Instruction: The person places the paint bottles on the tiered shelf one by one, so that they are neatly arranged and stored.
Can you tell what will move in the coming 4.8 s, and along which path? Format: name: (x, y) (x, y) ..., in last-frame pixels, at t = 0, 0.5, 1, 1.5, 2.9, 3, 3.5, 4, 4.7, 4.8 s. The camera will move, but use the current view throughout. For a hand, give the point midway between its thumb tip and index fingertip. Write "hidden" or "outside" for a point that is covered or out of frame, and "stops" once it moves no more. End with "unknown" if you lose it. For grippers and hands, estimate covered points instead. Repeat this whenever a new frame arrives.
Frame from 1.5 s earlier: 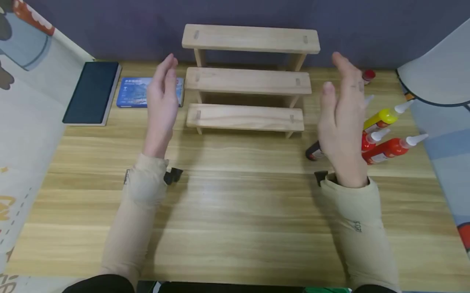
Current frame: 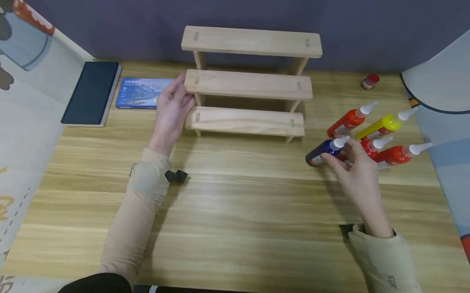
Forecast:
dark blue paint bottle: (325, 151) (325, 152) (325, 151) (325, 150) (315, 81) (314, 78) (311, 71) stops
right hand: (332, 147) (332, 151) (332, 150) (333, 148) (323, 68) (322, 64) (319, 57) (320, 54) (331, 62) (334, 64)

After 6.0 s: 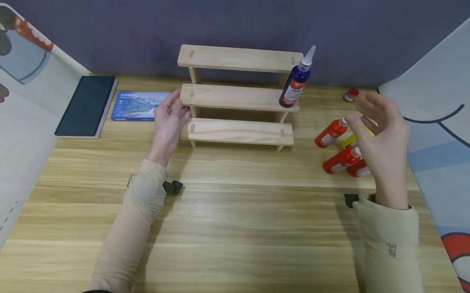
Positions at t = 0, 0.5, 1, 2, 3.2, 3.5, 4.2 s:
red paint bottle: (342, 161) (342, 161) (342, 161) (339, 162) (340, 159) (338, 155) (327, 145)
right hand: (362, 103) (369, 127) (362, 145) (352, 155) (353, 154) (353, 149) (344, 138)

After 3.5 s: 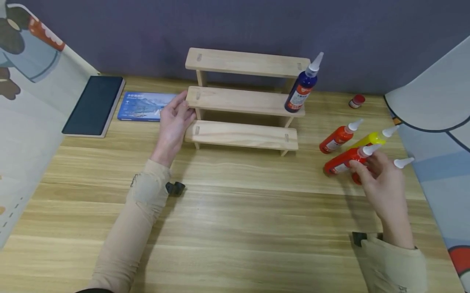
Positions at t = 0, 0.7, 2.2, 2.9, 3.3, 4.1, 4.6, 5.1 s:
red paint bottle: (347, 161) (339, 151) (314, 129) (295, 119) (285, 114) (262, 94) (254, 86) (252, 86)
right hand: (359, 155) (349, 144) (323, 120) (303, 109) (291, 104) (266, 80) (255, 73) (255, 71)

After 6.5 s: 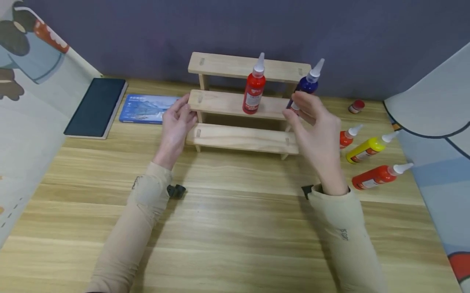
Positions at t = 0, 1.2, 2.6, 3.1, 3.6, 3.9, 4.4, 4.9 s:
right hand: (292, 101) (358, 118) (425, 147) (415, 162) (399, 173) (393, 173) (387, 173) (387, 172)

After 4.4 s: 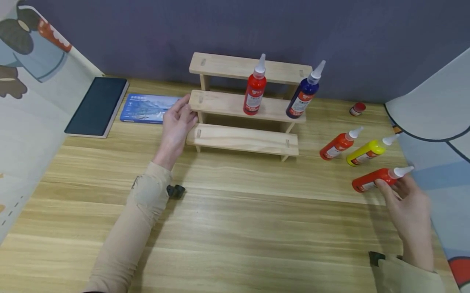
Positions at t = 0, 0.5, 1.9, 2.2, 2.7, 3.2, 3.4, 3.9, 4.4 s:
orange-red paint bottle: (376, 179) (376, 178) (340, 158) (332, 150) (317, 142) (299, 136) (293, 135) (279, 132) (265, 128)
right hand: (388, 175) (388, 175) (353, 157) (345, 150) (330, 139) (313, 133) (306, 130) (289, 124) (274, 120)

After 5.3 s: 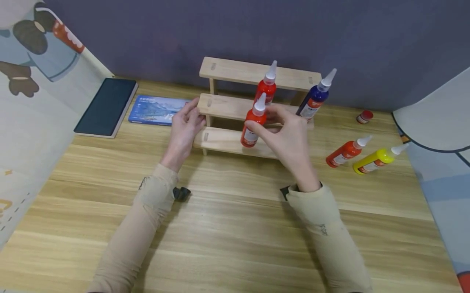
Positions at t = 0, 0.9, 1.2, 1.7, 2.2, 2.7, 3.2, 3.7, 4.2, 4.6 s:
orange-red paint bottle: (254, 125) (233, 112) (226, 106) (221, 99) (214, 92) (212, 89) stops
right hand: (256, 116) (232, 102) (225, 97) (218, 88) (212, 82) (210, 78) (210, 78) (217, 82) (231, 91) (262, 99)

